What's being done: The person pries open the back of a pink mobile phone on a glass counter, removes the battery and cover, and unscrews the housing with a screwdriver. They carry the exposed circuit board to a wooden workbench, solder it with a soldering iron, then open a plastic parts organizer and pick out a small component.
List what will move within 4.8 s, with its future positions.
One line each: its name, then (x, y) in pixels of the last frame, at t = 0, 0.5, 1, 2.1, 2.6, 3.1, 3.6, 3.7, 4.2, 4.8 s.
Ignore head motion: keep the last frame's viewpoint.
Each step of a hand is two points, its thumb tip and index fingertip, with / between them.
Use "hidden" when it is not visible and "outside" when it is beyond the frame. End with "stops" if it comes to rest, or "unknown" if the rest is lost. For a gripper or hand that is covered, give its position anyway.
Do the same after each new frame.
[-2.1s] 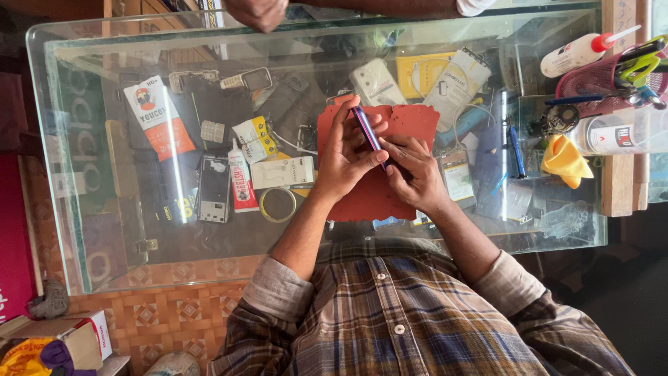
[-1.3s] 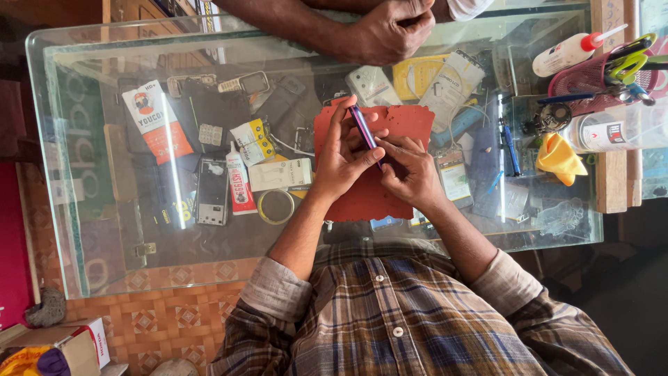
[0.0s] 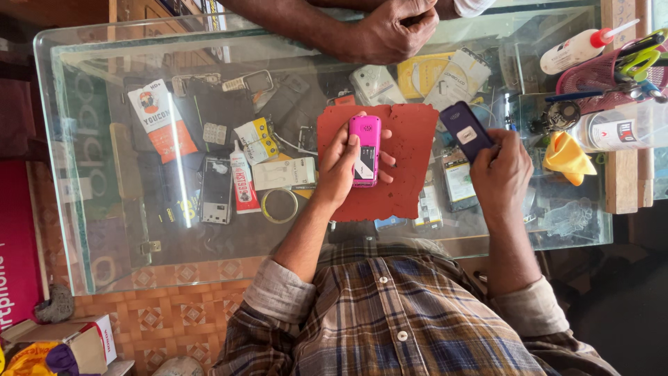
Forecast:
pink mobile phone: (364, 151) (371, 154) (368, 151) (376, 152) (382, 166) (382, 168) (380, 169) (379, 169) (378, 167) (380, 162)
phone battery with white label: (364, 163) (371, 168) (368, 165) (336, 162) (328, 163) (466, 141) (459, 138) (467, 135) stops
blue precision screwdriver: (517, 148) (517, 148) (517, 148) (517, 148) (517, 148) (517, 148) (517, 148) (517, 148) (512, 143) (435, 181)
left hand: (356, 135)/(368, 111) (334, 147)/(371, 115) (326, 143)/(369, 112) (312, 130)/(353, 123) (293, 146)/(324, 141) (398, 190)/(373, 141) (378, 190)/(370, 145) (378, 189)/(370, 145) (371, 191)/(362, 141) (361, 183)/(354, 136)
right hand: (493, 145)/(492, 133) (366, 195)/(378, 149) (363, 192)/(374, 147) (408, 153)/(414, 154) (358, 197)/(370, 180) (475, 144)/(467, 123) (444, 145)/(446, 129) (430, 155)/(432, 142) (510, 160)/(523, 155) (432, 184)/(447, 164)

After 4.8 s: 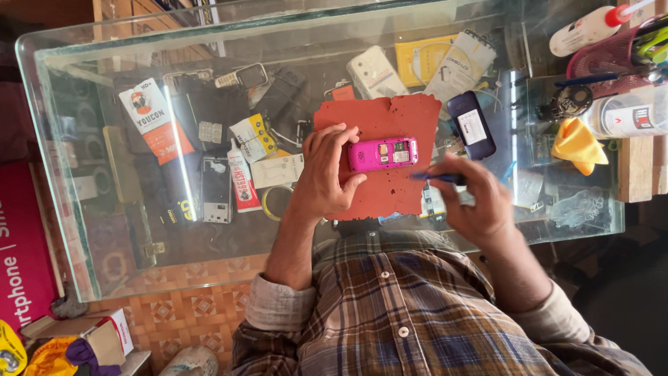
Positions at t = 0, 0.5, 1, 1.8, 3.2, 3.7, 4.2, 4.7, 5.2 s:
blue precision screwdriver: (438, 178) (390, 165) (364, 171) (357, 163) hidden (364, 207) (368, 226) (375, 233) (414, 193)
left hand: (363, 177)/(354, 130) (358, 177)/(347, 127) (362, 173)/(345, 125) (355, 172)/(330, 127) (346, 167)/(334, 123) (341, 170)/(341, 135) (349, 176)/(349, 172) (354, 172)/(345, 169) (371, 140)/(367, 138)
right hand: (436, 177)/(451, 157) (384, 176)/(410, 159) (365, 180)/(368, 176) (354, 172)/(350, 157) (369, 181)/(353, 175) (363, 194)/(338, 180) (375, 193)/(368, 182) (374, 248)/(370, 227) (423, 197)/(424, 188)

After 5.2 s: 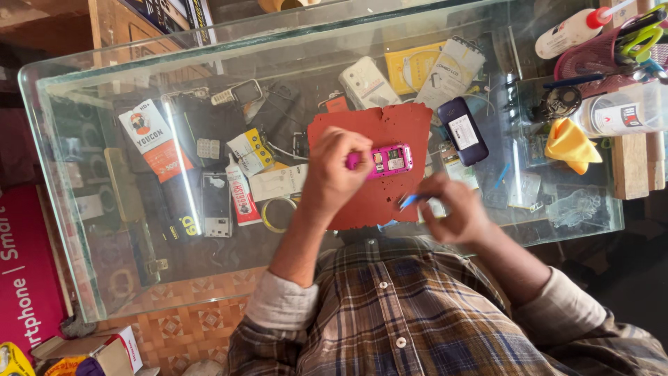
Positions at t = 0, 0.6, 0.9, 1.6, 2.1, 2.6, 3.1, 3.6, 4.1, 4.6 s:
blue precision screwdriver: (411, 200) (506, 122) (497, 122) (356, 152) (354, 152) (351, 152) (349, 152) (352, 148) (393, 123) (498, 130)
left hand: (366, 149)/(362, 147) (454, 155)/(465, 142) (403, 164)/(403, 146) (361, 183)/(331, 149) (357, 182)/(325, 145) (355, 181)/(332, 143) (363, 180)/(322, 141) (364, 181)/(322, 142) (352, 160)/(347, 151) (349, 155)/(343, 157)
right hand: (421, 202)/(422, 193) (494, 130)/(499, 125) (476, 127)/(487, 118) (358, 162)/(359, 139) (354, 169)/(340, 164) (347, 161)/(333, 144) (351, 159)/(347, 137) (353, 155)/(348, 131) (389, 138)/(412, 106) (482, 136)/(541, 113)

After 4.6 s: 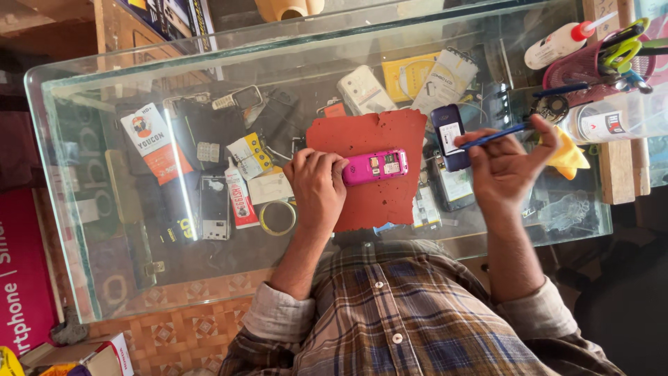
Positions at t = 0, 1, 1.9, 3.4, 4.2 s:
blue precision screwdriver: (491, 137) (429, 161) hidden (382, 176) (416, 155)
left hand: (346, 160)/(341, 161) (393, 195)/(373, 152) (372, 187)/(363, 158) (368, 186)/(362, 160) (380, 184)/(372, 179)
right hand: (475, 143)/(531, 121) (423, 169)/(456, 152) (376, 185)/(382, 178) (379, 192)/(392, 170) (408, 167)/(433, 138)

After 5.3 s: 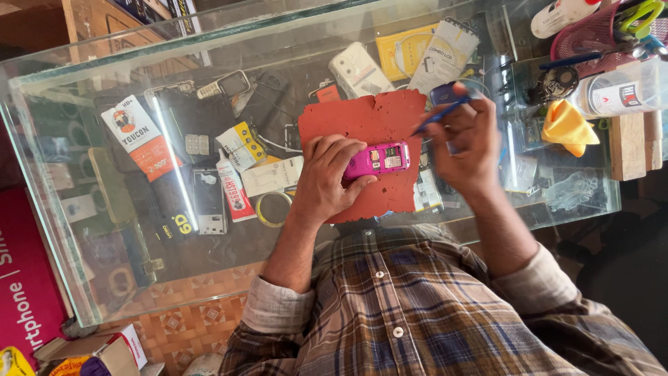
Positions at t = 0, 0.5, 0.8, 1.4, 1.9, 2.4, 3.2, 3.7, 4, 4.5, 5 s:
blue precision screwdriver: (440, 114) (389, 130) (390, 134) (389, 137) (387, 139) (389, 139) (391, 141) (458, 119) (530, 116) (527, 117) (418, 152)
left hand: (379, 181)/(362, 145) (376, 182)/(359, 147) (377, 182)/(361, 148) (378, 180)/(358, 151) (377, 181)/(361, 150) (377, 181)/(360, 151) (376, 181)/(360, 150) (377, 152)/(374, 150) (406, 151)/(403, 147) (434, 147)/(445, 130) (372, 176)/(368, 157)
right hand: (434, 125)/(460, 93) (388, 143)/(407, 117) (387, 145)/(405, 121) (383, 162)/(383, 154) (380, 148)/(393, 133) (380, 159)/(390, 143) (388, 147)/(401, 125) (443, 132)/(488, 101) (506, 127)/(574, 107) (504, 125)/(570, 108) (406, 162)/(440, 145)

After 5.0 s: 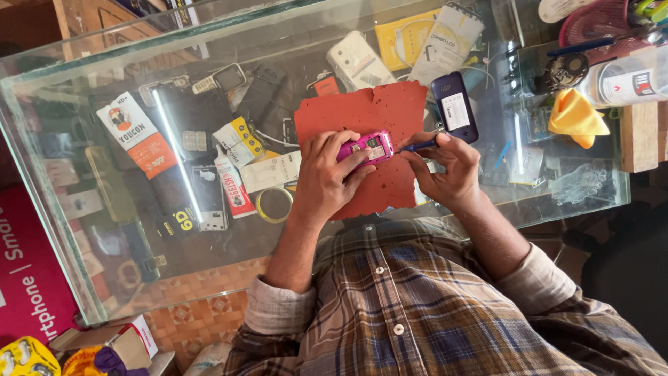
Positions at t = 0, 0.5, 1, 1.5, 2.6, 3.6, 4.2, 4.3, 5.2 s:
blue precision screwdriver: (420, 145) (401, 159) (398, 160) (398, 157) (382, 200) (382, 200) (385, 199) (383, 211) hidden
left hand: (373, 170)/(368, 152) (375, 169)/(370, 153) (372, 170)/(367, 155) (374, 169)/(368, 154) (373, 168)/(367, 153) (373, 168)/(368, 150) (374, 167)/(365, 132) (374, 167)/(364, 129) (376, 176)/(370, 137)
right hand: (407, 155)/(441, 139) (396, 166)/(410, 153) (401, 165)/(404, 166) (389, 161)/(408, 148) (397, 165)/(390, 151) (465, 134)/(470, 134) (403, 221)/(384, 209) (403, 223)/(382, 210) (393, 155)/(399, 148)

